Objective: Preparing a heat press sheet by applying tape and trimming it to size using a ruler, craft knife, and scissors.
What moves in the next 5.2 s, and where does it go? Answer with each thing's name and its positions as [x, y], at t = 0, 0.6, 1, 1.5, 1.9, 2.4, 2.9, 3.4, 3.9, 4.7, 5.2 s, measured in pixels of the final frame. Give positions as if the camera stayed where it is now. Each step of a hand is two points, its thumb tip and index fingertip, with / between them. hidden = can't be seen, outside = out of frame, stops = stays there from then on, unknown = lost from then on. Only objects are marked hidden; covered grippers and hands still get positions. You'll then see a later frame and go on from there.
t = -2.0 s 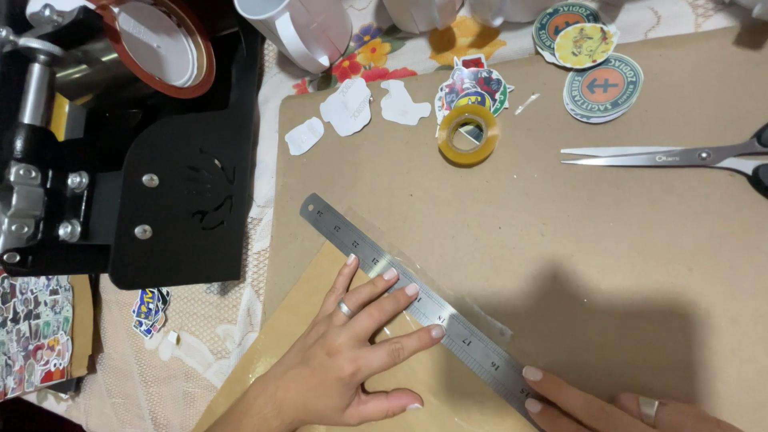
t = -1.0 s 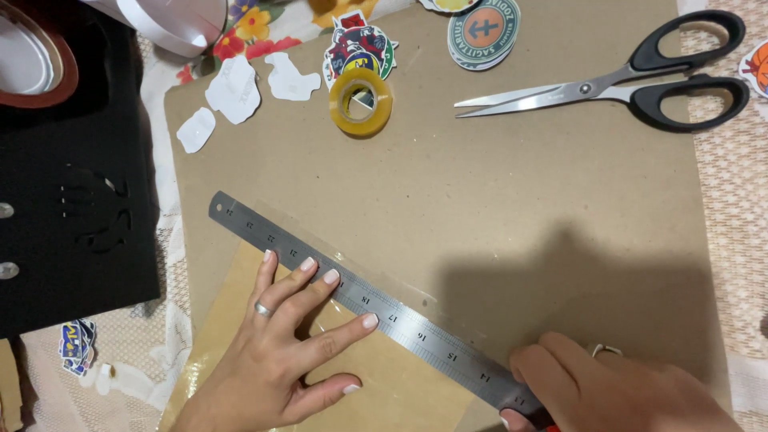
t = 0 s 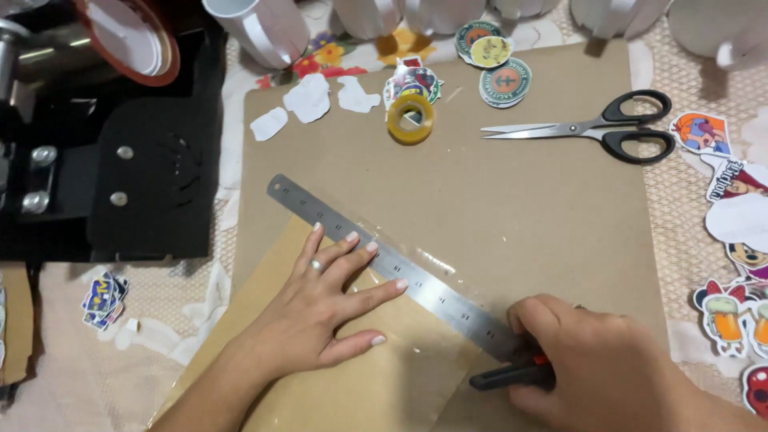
steel ruler: [420, 286] [417, 292] [455, 327] [454, 329] [452, 328] [453, 331] [452, 333] [452, 322] [470, 333] [478, 337] [483, 341]
black and red craft knife: [528, 373] [480, 411] [290, 270] [234, 269] [229, 271] [222, 260] [219, 270] [230, 296] [288, 377] [493, 419] [505, 269]
brown heat press sheet: [342, 384] [290, 404] [293, 403] [296, 401] [296, 401] [296, 402] [296, 404] [296, 399] stops
left hand: [381, 336]/[401, 288] [371, 345]/[393, 294] [372, 343]/[391, 292] [373, 344]/[386, 295] [373, 344]/[389, 293] [375, 345]/[390, 293] [374, 343]/[390, 290] stops
right hand: [526, 387]/[532, 343] [515, 366]/[526, 342] [394, 226]/[374, 206] [342, 233]/[326, 209] [338, 238]/[325, 212] [336, 226]/[321, 203] [335, 234]/[322, 215] [366, 244]/[357, 235] [443, 301]/[415, 279] [591, 397]/[554, 350] [585, 255]/[558, 207]

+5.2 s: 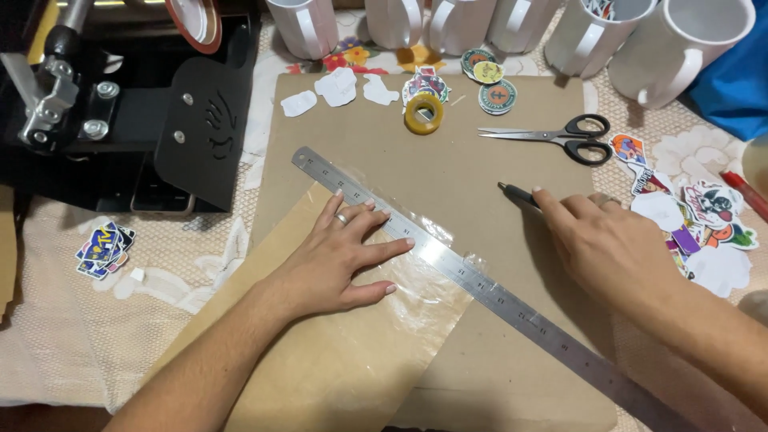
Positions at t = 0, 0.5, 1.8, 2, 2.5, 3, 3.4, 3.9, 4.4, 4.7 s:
steel ruler: [486, 288] [476, 283] [462, 273] [455, 270] [448, 263] [445, 265] [446, 264] [452, 267] [456, 231] [461, 235]
black and red craft knife: [530, 202] [565, 222] stops
brown heat press sheet: [318, 336] [324, 331] [321, 325] [321, 331] [321, 330] [319, 334] [318, 333] [319, 334] [339, 313] [328, 314]
left hand: [392, 287]/[411, 245] [392, 287]/[411, 245] [392, 287]/[411, 243] [391, 287]/[409, 244] [388, 287]/[409, 246] [387, 286]/[408, 246] [387, 288]/[408, 246] [390, 288]/[408, 241] [344, 226]/[291, 206] [301, 219]/[261, 233]
right hand: [562, 228]/[543, 191] [473, 253]/[478, 259] [424, 234]/[399, 181] [414, 215]/[393, 165] [343, 164]/[319, 120] [342, 162]/[313, 110] [395, 162]/[396, 111] [486, 309]/[475, 253] [481, 272]/[477, 225] [483, 269]/[480, 225]

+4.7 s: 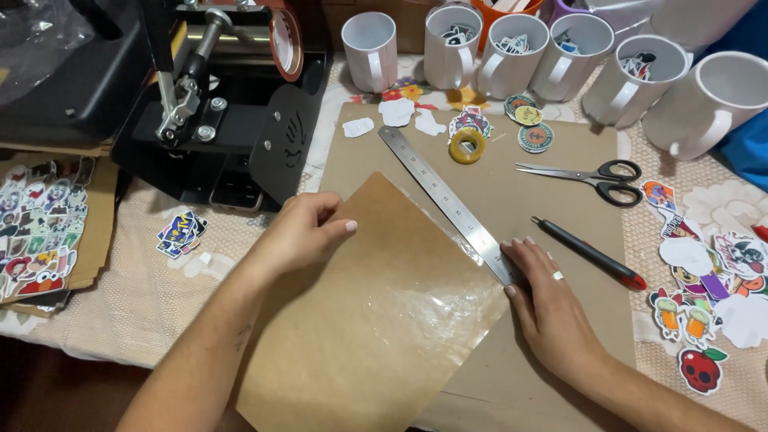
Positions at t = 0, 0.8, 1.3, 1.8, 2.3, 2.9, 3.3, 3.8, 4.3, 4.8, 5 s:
brown heat press sheet: [366, 310] [401, 330] [416, 338] [132, 371] [137, 391] [96, 363] [355, 349] [371, 332] stops
left hand: [352, 224]/[319, 230] [371, 253]/[357, 256] [402, 265]/[395, 268] [71, 328]/[165, 318] [0, 355]/[25, 328] [12, 321]/[80, 271] [371, 262]/[379, 266] [431, 270]/[443, 248] [417, 214]/[421, 202] [431, 217]/[425, 216] [432, 208]/[425, 213]
right hand: [510, 287]/[511, 246] [475, 260]/[490, 156] [486, 200]/[504, 137] [464, 253]/[456, 236] [396, 209]/[380, 168] [395, 189]/[377, 146] [396, 195]/[385, 146] [490, 182]/[488, 172] [501, 239]/[504, 192] [441, 329]/[442, 275] [438, 341]/[440, 283]

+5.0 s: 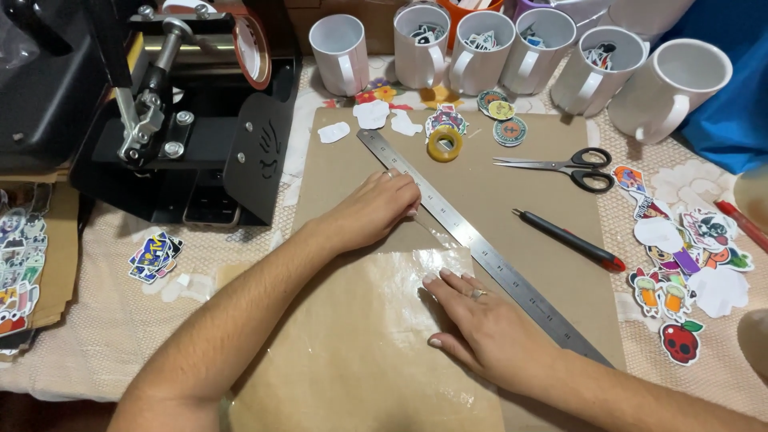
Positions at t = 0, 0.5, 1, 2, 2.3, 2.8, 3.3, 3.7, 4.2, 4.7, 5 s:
strip of clear tape: [425, 222] hidden [413, 168] [428, 197] [433, 200] [443, 198] [448, 196] [444, 200] [447, 200] stops
left hand: [413, 207]/[407, 213] [446, 178]/[461, 162] [409, 150]/[428, 144] [367, 189]/[366, 192] [388, 197]/[385, 187] [383, 185]/[386, 186] [388, 192]/[383, 190] [392, 198]/[384, 195] [389, 200]/[389, 196] [384, 186]/[381, 184] [384, 202]/[382, 199]
right hand: [431, 340]/[428, 281] [480, 229]/[499, 161] [425, 148]/[424, 138] [436, 191]/[439, 184] stops

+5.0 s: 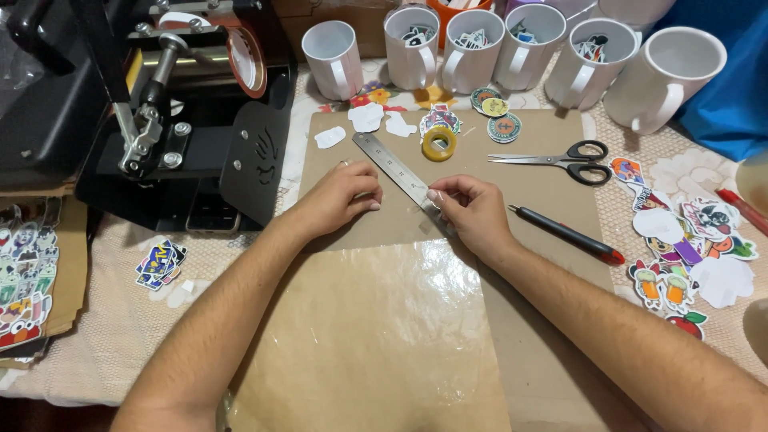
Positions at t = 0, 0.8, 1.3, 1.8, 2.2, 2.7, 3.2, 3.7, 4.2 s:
strip of clear tape: [426, 203] [426, 204] [427, 203] [428, 202] [433, 185] [404, 143] [395, 126] [423, 123] [416, 133]
left hand: [379, 206]/[377, 202] [380, 203]/[378, 196] [368, 215]/[364, 199] [369, 217]/[368, 191] [433, 197]/[428, 167] [387, 144]/[399, 141] [387, 140]/[399, 103] [439, 206]/[420, 121] [418, 219]/[414, 128]
right hand: [432, 195]/[432, 187] [433, 195]/[433, 188] [432, 196]/[433, 189] [433, 193]/[433, 185] [428, 177]/[432, 169] [434, 171]/[413, 138] [398, 124]/[378, 140] [428, 122]/[396, 121] [422, 135]/[407, 133]

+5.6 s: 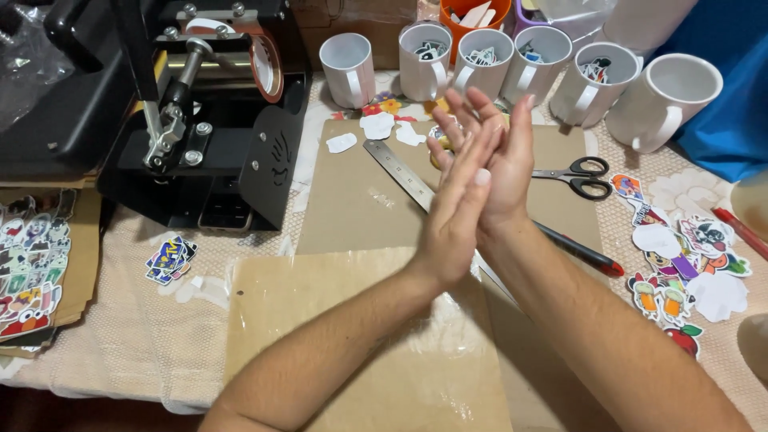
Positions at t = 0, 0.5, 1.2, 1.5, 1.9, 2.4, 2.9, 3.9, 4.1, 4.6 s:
strip of clear tape: hidden hidden [463, 222] [471, 236] [488, 230] [553, 196] [480, 281] [482, 254] [487, 249] [501, 232]
left hand: [487, 172]/[492, 124] [429, 140]/[407, 111] [428, 206]/[410, 138] [423, 212]/[420, 142] [399, 205]/[415, 146] [397, 208]/[393, 151] [476, 273]/[463, 270] [475, 270]/[480, 255] [493, 287]/[485, 248] [495, 263]/[501, 235]
right hand: [535, 108]/[469, 94] [450, 198]/[445, 144] [521, 200]/[506, 186] [478, 240]/[465, 227] [493, 239]/[486, 219] [557, 198]/[553, 204] [484, 293]/[470, 274] [492, 256]/[481, 255] [493, 246]/[476, 235] [510, 240]/[484, 214]

